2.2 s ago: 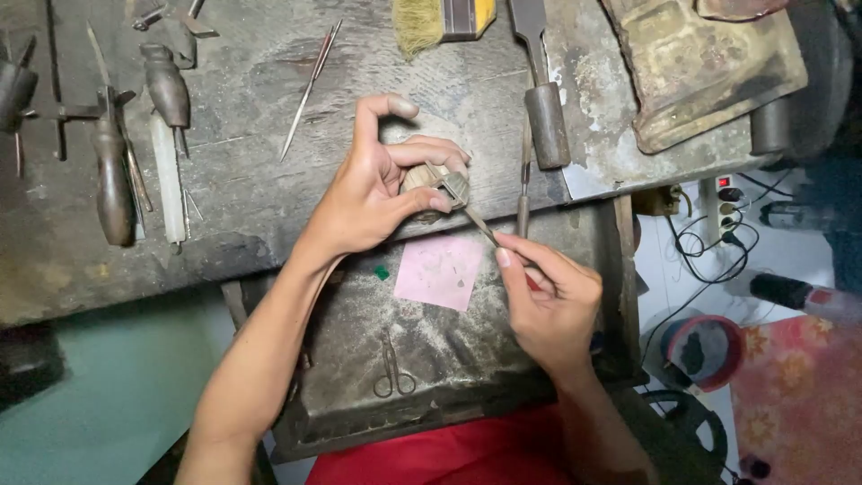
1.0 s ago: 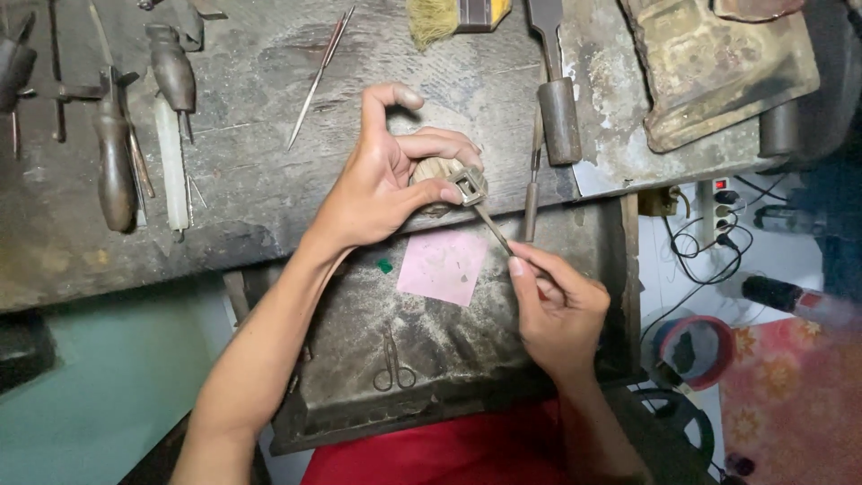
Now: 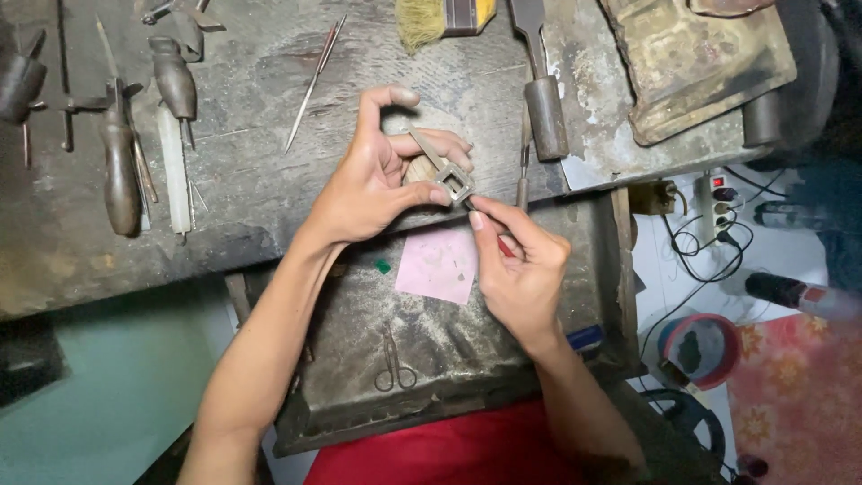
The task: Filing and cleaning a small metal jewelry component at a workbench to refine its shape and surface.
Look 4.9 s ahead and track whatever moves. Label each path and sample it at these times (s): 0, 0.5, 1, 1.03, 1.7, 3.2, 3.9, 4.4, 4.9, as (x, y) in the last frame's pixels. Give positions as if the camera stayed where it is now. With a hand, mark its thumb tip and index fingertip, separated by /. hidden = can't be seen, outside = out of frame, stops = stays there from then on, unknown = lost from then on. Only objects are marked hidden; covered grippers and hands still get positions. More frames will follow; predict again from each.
red-handled needle file: (466, 199) (477, 197) (472, 192) (471, 189) (489, 222) (482, 228) (474, 208) (476, 214) (479, 217)
left hand: (455, 195)/(419, 114) (462, 189)/(414, 117) (462, 193)/(414, 119) (463, 193)/(414, 119) (465, 192)/(410, 122) (454, 187)/(413, 131) (458, 191)/(413, 134) stops
right hand: (475, 219)/(474, 201) (488, 225)/(487, 205) (490, 216)/(490, 200) (489, 217)/(489, 200) (503, 248)/(504, 230) (498, 259)/(492, 237) (484, 235)/(481, 209) (488, 240)/(487, 218) (489, 245)/(489, 222)

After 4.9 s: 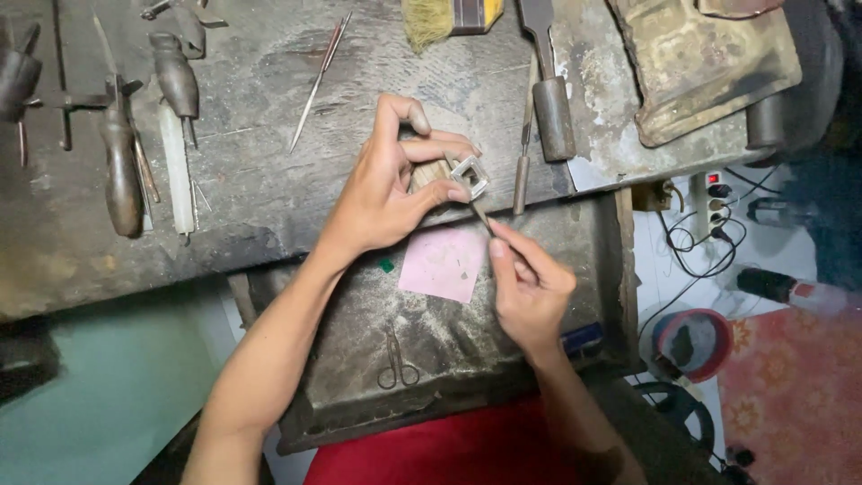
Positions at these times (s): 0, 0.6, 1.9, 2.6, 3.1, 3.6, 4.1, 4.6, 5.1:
silver ring with square setting: (469, 178) (474, 173) (473, 167) (465, 158) (464, 158) (466, 159) (463, 159) (458, 164) (456, 165)
red-handled needle file: (485, 218) (472, 195) (487, 203) (491, 234) (492, 233) (491, 215) (477, 195) (469, 188) (470, 188)
left hand: (469, 188)/(418, 142) (460, 179)/(427, 126) (464, 168)/(415, 134) (452, 160)/(402, 138) (451, 159)/(402, 140) (452, 160)/(405, 142) (449, 160)/(400, 143) (443, 169)/(394, 143) (442, 170)/(397, 141)
right hand: (495, 246)/(495, 224) (487, 225)/(486, 200) (497, 222)/(498, 202) (505, 263)/(502, 241) (504, 258)/(503, 234) (502, 243)/(502, 219) (491, 224)/(488, 201) (482, 213)/(478, 189) (482, 212)/(479, 188)

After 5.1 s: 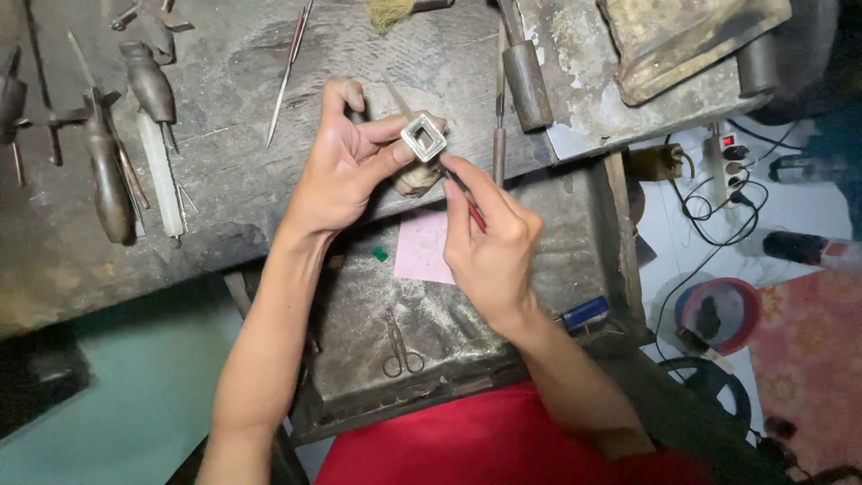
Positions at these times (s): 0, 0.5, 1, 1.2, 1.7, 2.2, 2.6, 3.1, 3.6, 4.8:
silver ring with square setting: (423, 139) (423, 136) (421, 132) (423, 132) (427, 133) (397, 120) (370, 91) (370, 111) (407, 121) (432, 146)
red-handled needle file: (438, 160) (439, 165) (439, 180) (452, 189) (445, 166) (523, 221) (508, 212) (495, 210) (491, 208) (474, 198)
left hand: (409, 145)/(360, 119) (409, 144)/(359, 121) (407, 138)/(358, 120) (409, 140)/(359, 119) (412, 140)/(364, 117) (369, 119)/(370, 115) (365, 108)/(377, 100) (382, 125)/(356, 117) (422, 141)/(405, 102) (435, 161)/(436, 117)
right hand: (453, 184)/(447, 159) (455, 195)/(446, 169) (458, 217)/(448, 185) (466, 216)/(461, 188) (459, 190)/(451, 163) (550, 250)/(536, 227) (538, 244)/(525, 218) (524, 240)/(513, 216) (522, 238)/(510, 213) (495, 214)/(478, 198)

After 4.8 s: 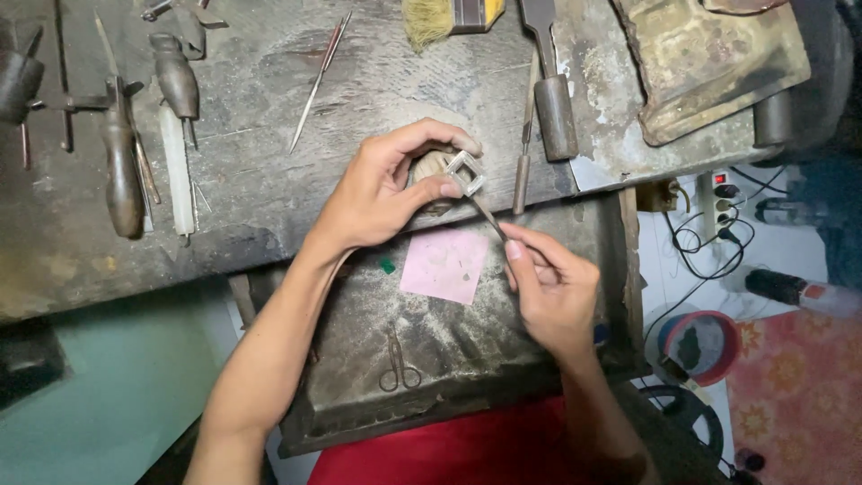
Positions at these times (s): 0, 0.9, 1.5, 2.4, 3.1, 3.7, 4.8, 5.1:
red-handled needle file: (494, 225) (472, 196) (491, 234) (476, 197) (503, 242) (501, 228) (482, 186) (498, 214)
left hand: (467, 188)/(471, 146) (458, 184)/(417, 127) (456, 184)/(409, 135) (460, 181)/(408, 137) (459, 170)/(408, 143) stops
right hand: (514, 243)/(498, 225) (492, 226)/(488, 201) (509, 261)/(499, 240) (492, 220)/(489, 199) (518, 267)/(513, 242) (517, 255)/(510, 231) (501, 209)/(494, 188) (510, 232)/(506, 212)

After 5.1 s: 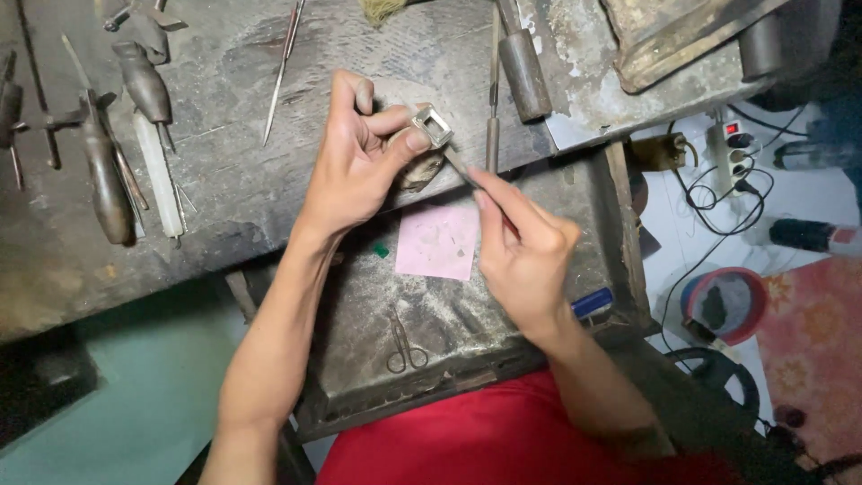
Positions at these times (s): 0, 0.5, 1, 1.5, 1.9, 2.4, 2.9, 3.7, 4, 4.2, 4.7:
silver ring with square setting: (431, 128) (424, 134) (423, 139) (374, 110) (330, 97) (353, 111) (352, 112) (387, 230) (391, 234) (393, 237) (399, 243)
red-handled needle file: (466, 175) (452, 172) (445, 170) (525, 170) (416, 69) (383, 71) stops
yellow-handled paintbrush: (391, 7) (391, 7) (391, 7) (391, 7) (391, 7) outside outside (491, 216) (450, 238) (427, 281) (502, 205)
left hand: (422, 131)/(369, 117) (416, 141)/(362, 120) (414, 146)/(362, 123) (371, 114)/(354, 116) (345, 107)/(350, 103) (368, 138)/(327, 88) (370, 139)/(350, 92) (405, 246)/(390, 206) (365, 240)/(389, 234) (362, 242)/(420, 230) (415, 256)/(421, 241)
right hand: (482, 193)/(475, 172) (469, 196)/(461, 170) (459, 189)/(452, 163) (554, 204)/(537, 178) (440, 94)/(416, 64) (464, 40)/outside outside (507, 223)/(532, 200) (457, 237)/(475, 220) (443, 284)/(461, 259) (524, 209)/(538, 182)

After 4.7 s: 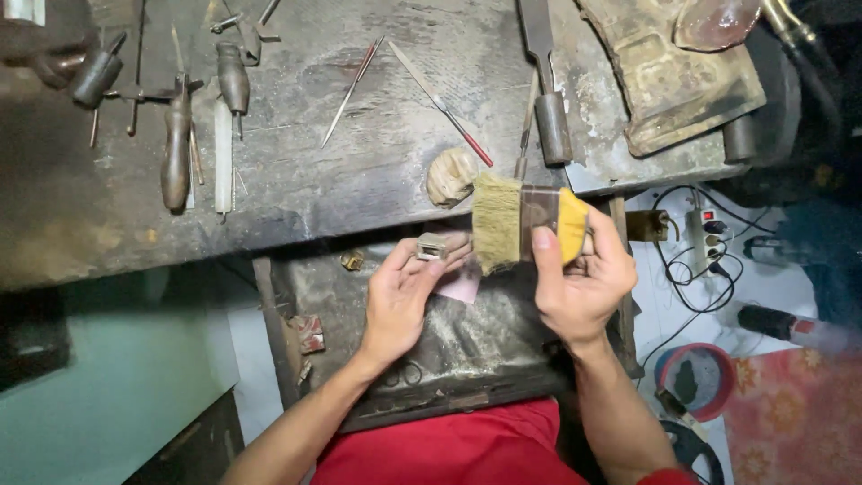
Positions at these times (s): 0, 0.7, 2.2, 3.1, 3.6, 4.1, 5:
silver ring with square setting: (431, 247) (451, 205) (431, 198) (423, 175) (418, 170) (407, 171) (407, 171)
red-handled needle file: (442, 104) (442, 104) (473, 135) (457, 235) (482, 152) (476, 158) (476, 158)
yellow-handled paintbrush: (529, 224) (478, 57) stops
left hand: (445, 259)/(450, 248) (459, 223)/(422, 228) (425, 206)/(423, 180) (423, 184)/(419, 168) (414, 181)/(422, 161) (472, 313)/(470, 298) (331, 160)/(318, 143)
right hand: (548, 229)/(562, 209) (513, 108)/(554, 33) (510, 159)/(495, 148) (465, 281)/(468, 251) (501, 192)/(487, 166) (483, 260)/(464, 244) (461, 274)/(469, 247)

